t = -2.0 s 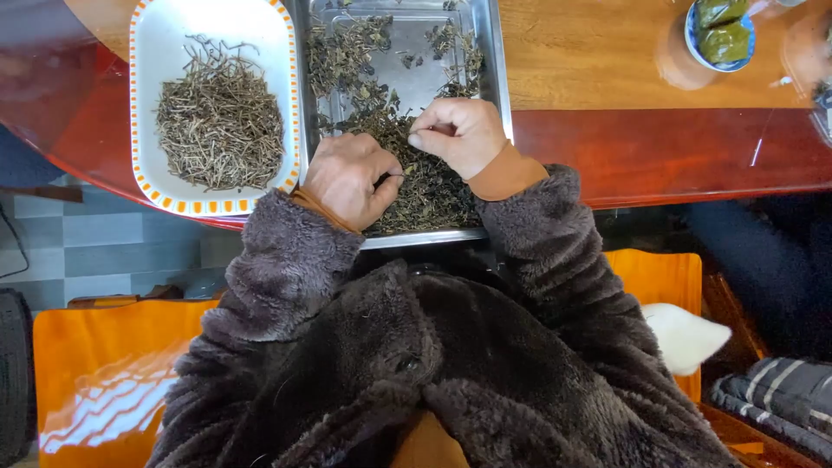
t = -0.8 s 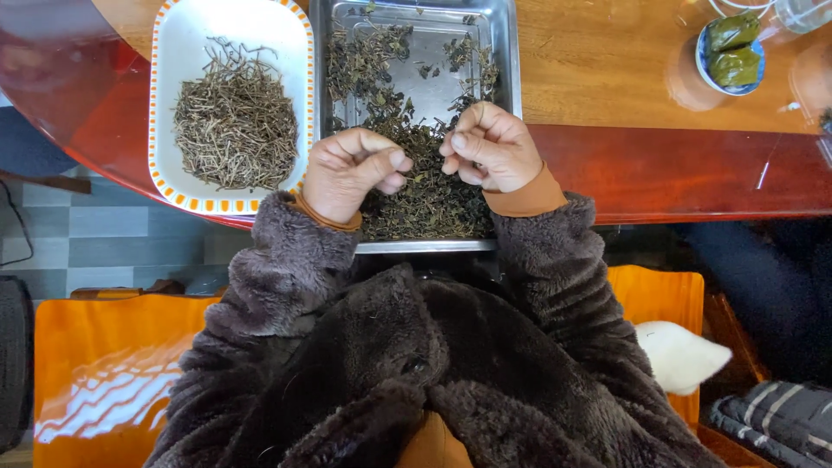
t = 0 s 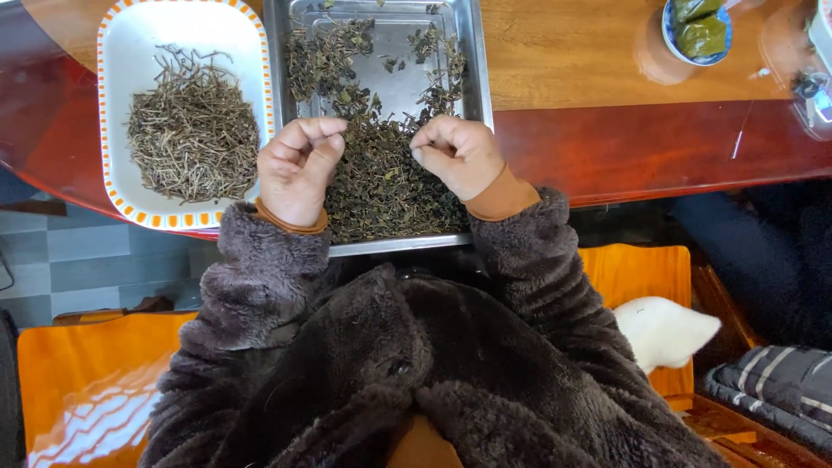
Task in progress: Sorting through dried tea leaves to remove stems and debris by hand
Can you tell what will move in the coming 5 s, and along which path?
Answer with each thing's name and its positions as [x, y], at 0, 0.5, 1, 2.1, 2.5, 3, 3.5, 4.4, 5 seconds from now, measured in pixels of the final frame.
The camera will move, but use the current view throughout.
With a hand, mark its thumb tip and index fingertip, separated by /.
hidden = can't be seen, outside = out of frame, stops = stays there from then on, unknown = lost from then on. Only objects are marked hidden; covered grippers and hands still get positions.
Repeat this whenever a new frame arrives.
thin dark tea stem: hidden hidden hidden hidden [393, 167] [372, 174] [375, 169] hidden hidden
left hand: [339, 134]/[340, 121] [354, 154]/[353, 142] [349, 151]/[356, 149] [368, 153]/[368, 155] [377, 158]/[377, 153] [371, 177]/[371, 175] [377, 175]/[376, 168] [345, 135]/[349, 137] [351, 137]/[354, 131]
right hand: [416, 148]/[411, 143] [415, 174]/[409, 164] [406, 146]/[408, 154] [401, 153]/[397, 147] [407, 163]/[397, 155] [409, 160]/[406, 155] [397, 156]/[409, 158] [417, 136]/[413, 134] [394, 147]/[387, 147]

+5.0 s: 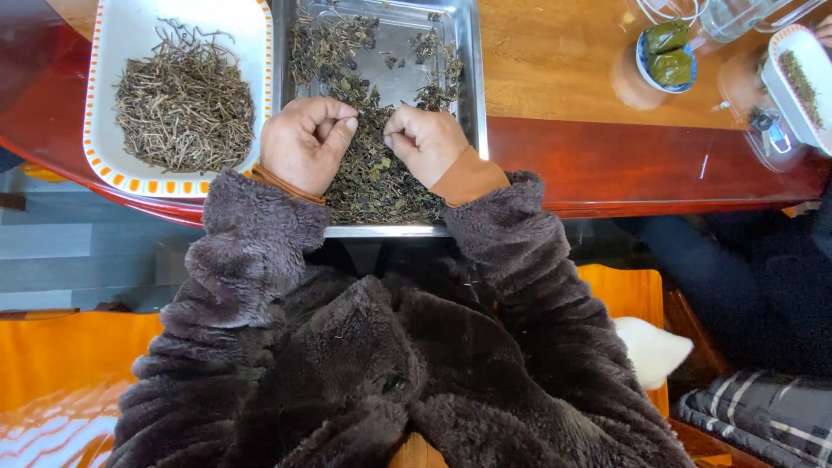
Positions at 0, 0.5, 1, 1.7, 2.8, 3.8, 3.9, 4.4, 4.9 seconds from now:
small bunch of pale tea stems: [419, 107] [411, 107] [417, 109] [434, 98] [419, 113] hidden hidden hidden hidden
left hand: [349, 118]/[352, 113] [349, 118]/[352, 114] [340, 139]/[340, 135] [350, 168]/[351, 158] [356, 149]/[363, 130] [353, 142]/[346, 140] [351, 141]/[346, 141] [359, 144]/[345, 152] [358, 148]/[351, 155]
right hand: [390, 136]/[383, 136] [407, 117]/[403, 127] [412, 119]/[418, 133] [428, 119]/[428, 120] [414, 125]/[427, 149] [396, 188]/[401, 175] [400, 186]/[403, 172] [396, 164]/[406, 168] [412, 145]/[402, 153]

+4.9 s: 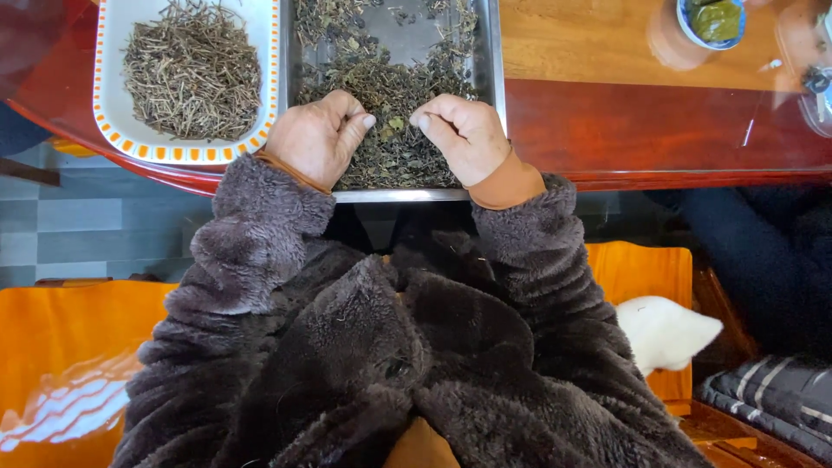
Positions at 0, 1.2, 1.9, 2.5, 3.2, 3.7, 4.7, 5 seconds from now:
left hand: [364, 113]/[358, 122] [393, 116]/[392, 119] [418, 150]/[409, 151] [380, 105]/[384, 114] [387, 101]/[387, 101] [370, 98]/[381, 84] [390, 106]/[390, 103] [389, 103]/[389, 103]
right hand: [420, 110]/[410, 118] [423, 112]/[426, 125] [454, 108]/[453, 102] [417, 113]/[422, 114] [405, 134]/[402, 117] [402, 124]/[401, 117] [405, 133]/[411, 135] [407, 143]/[409, 146]

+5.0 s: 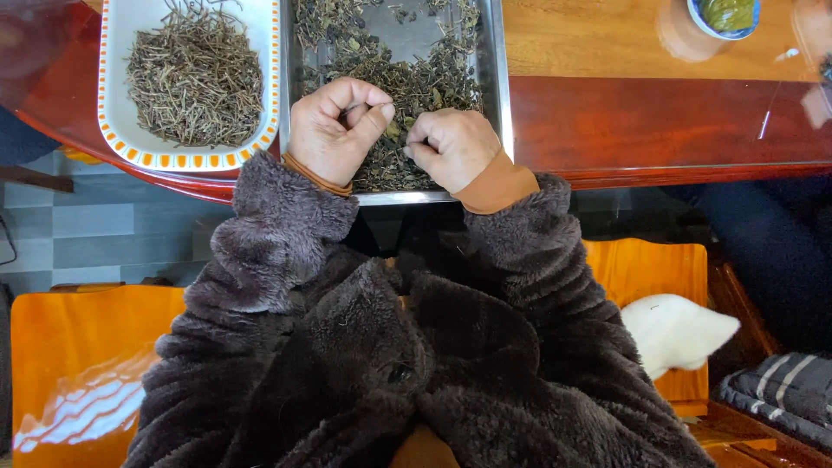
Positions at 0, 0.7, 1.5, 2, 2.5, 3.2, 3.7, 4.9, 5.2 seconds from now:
left hand: [390, 106]/[389, 106] [389, 110]/[389, 104] [394, 159]/[399, 156] [393, 162]/[399, 151] [391, 158]/[388, 152] [373, 155]/[402, 136] [385, 149]/[396, 142] [379, 104]/[379, 103] [334, 82]/[335, 96]
right hand: [409, 145]/[411, 148] [409, 135]/[412, 137] [429, 109]/[430, 124] [428, 112]/[431, 123] [428, 111]/[425, 123] [435, 110]/[436, 123] [437, 110]/[435, 122] [437, 102]/[429, 92] [388, 99]/[398, 111]

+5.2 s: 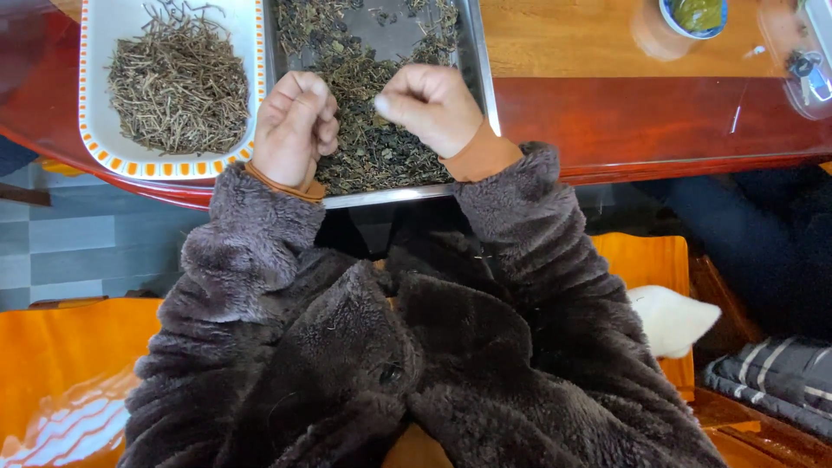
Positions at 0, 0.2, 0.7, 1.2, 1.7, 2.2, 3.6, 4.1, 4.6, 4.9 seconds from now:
left hand: [320, 83]/[322, 97] [324, 83]/[325, 93] [335, 93]/[335, 83] [330, 96]/[341, 85] [361, 115]/[362, 109] [382, 136]/[393, 117] [373, 122]/[369, 116] [357, 101]/[362, 109] [354, 100]/[355, 110] [353, 99]/[353, 111]
right hand: [375, 99]/[385, 111] [366, 137]/[362, 132] [368, 150]/[365, 123] [380, 115]/[380, 120] [413, 86]/[414, 93] [408, 93]/[400, 87] [406, 96]/[398, 97] [383, 111]/[381, 112] [365, 149]/[359, 144] [369, 151]/[367, 147]

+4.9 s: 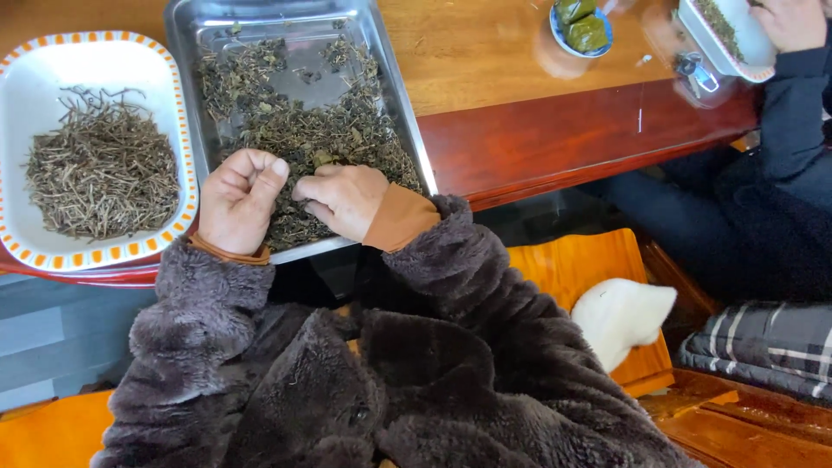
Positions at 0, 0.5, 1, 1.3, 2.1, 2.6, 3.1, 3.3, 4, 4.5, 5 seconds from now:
left hand: [282, 160]/[285, 171] [277, 155]/[284, 171] [276, 155]/[282, 174] [275, 155]/[281, 174] [252, 154]/[261, 173] [258, 154]/[266, 170] [262, 157]/[270, 171] [284, 169]/[290, 170] [316, 204]/[314, 190] [313, 207]/[301, 202] [314, 209]/[310, 201]
right hand: [307, 205]/[304, 202] [309, 183]/[306, 186] [315, 163]/[316, 161] [314, 161]/[321, 165] [335, 157]/[321, 164] [302, 231]/[296, 227] [306, 184]/[314, 190] [324, 177]/[323, 182] [337, 158]/[336, 161] [342, 158]/[325, 155] [328, 164]/[321, 161]

